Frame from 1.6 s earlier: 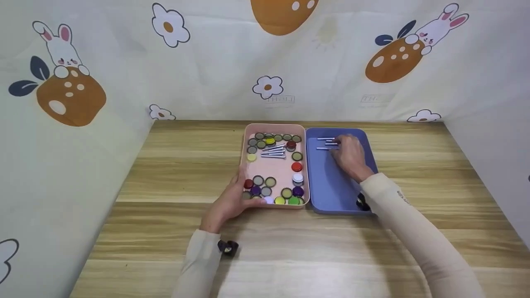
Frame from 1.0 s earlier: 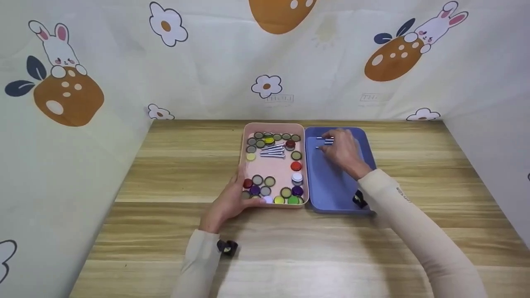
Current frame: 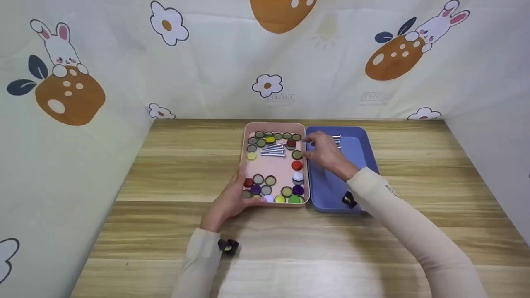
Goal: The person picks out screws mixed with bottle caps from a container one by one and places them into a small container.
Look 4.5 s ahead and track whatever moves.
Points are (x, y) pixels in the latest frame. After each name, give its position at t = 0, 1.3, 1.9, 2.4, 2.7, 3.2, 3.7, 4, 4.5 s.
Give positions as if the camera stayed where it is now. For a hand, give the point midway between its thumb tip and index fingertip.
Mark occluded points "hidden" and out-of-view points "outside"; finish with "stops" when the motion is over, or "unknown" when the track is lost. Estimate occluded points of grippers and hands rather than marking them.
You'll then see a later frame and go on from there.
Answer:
right hand: (300, 149) (282, 156) stops

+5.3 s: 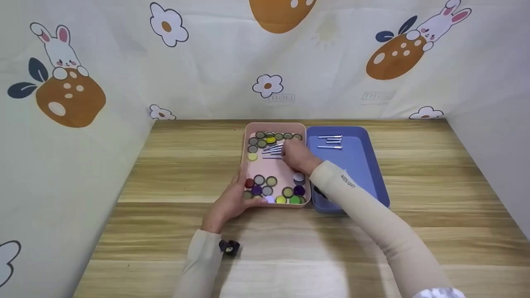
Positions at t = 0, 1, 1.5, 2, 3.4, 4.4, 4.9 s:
long silver screw: (274, 158) (275, 158) (279, 153) (288, 146) (318, 146) (329, 151) (329, 152)
right hand: (284, 161) (286, 161) (287, 155) (295, 149) (326, 149) (335, 154) (335, 154)

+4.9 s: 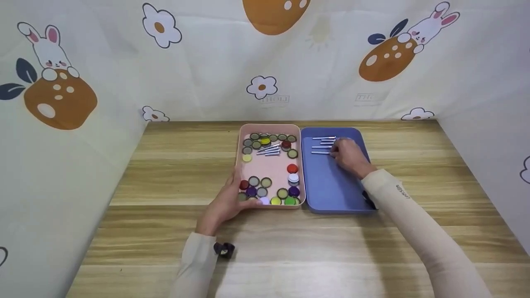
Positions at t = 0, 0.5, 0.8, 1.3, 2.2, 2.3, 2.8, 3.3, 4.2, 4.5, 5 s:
right hand: (329, 155) (329, 156) (331, 157) (331, 157) (327, 150) (324, 148) (308, 147) (298, 146) (280, 152) (277, 153) (273, 150)

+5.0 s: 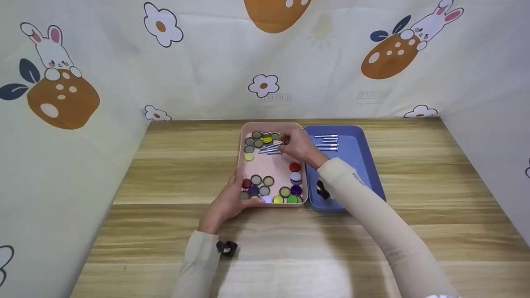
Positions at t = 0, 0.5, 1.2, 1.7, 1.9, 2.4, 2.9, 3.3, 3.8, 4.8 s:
short silver screw: (275, 153) (275, 153) (275, 153) (275, 153) (275, 153) (275, 153) (274, 154) (274, 156) (274, 154) (280, 141)

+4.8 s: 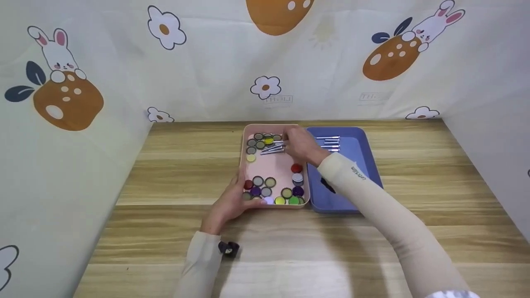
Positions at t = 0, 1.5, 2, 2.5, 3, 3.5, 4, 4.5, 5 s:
short silver screw: (282, 142) (313, 138) (317, 144) (323, 147) (329, 155) stops
right hand: (283, 146) (314, 141) (318, 146) (326, 151) (332, 157) (333, 157) (334, 157) (339, 157) (338, 154)

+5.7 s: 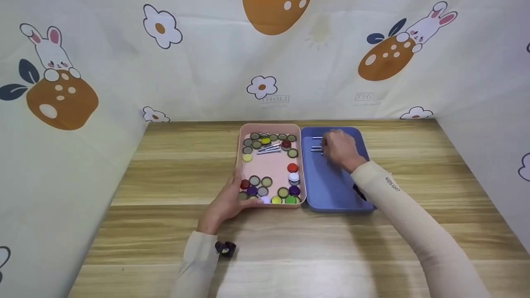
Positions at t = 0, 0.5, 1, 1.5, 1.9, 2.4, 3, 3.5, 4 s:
right hand: (321, 148) (308, 146) (295, 146) (286, 147) (282, 150) (273, 151) (272, 153) (278, 154) (281, 154)

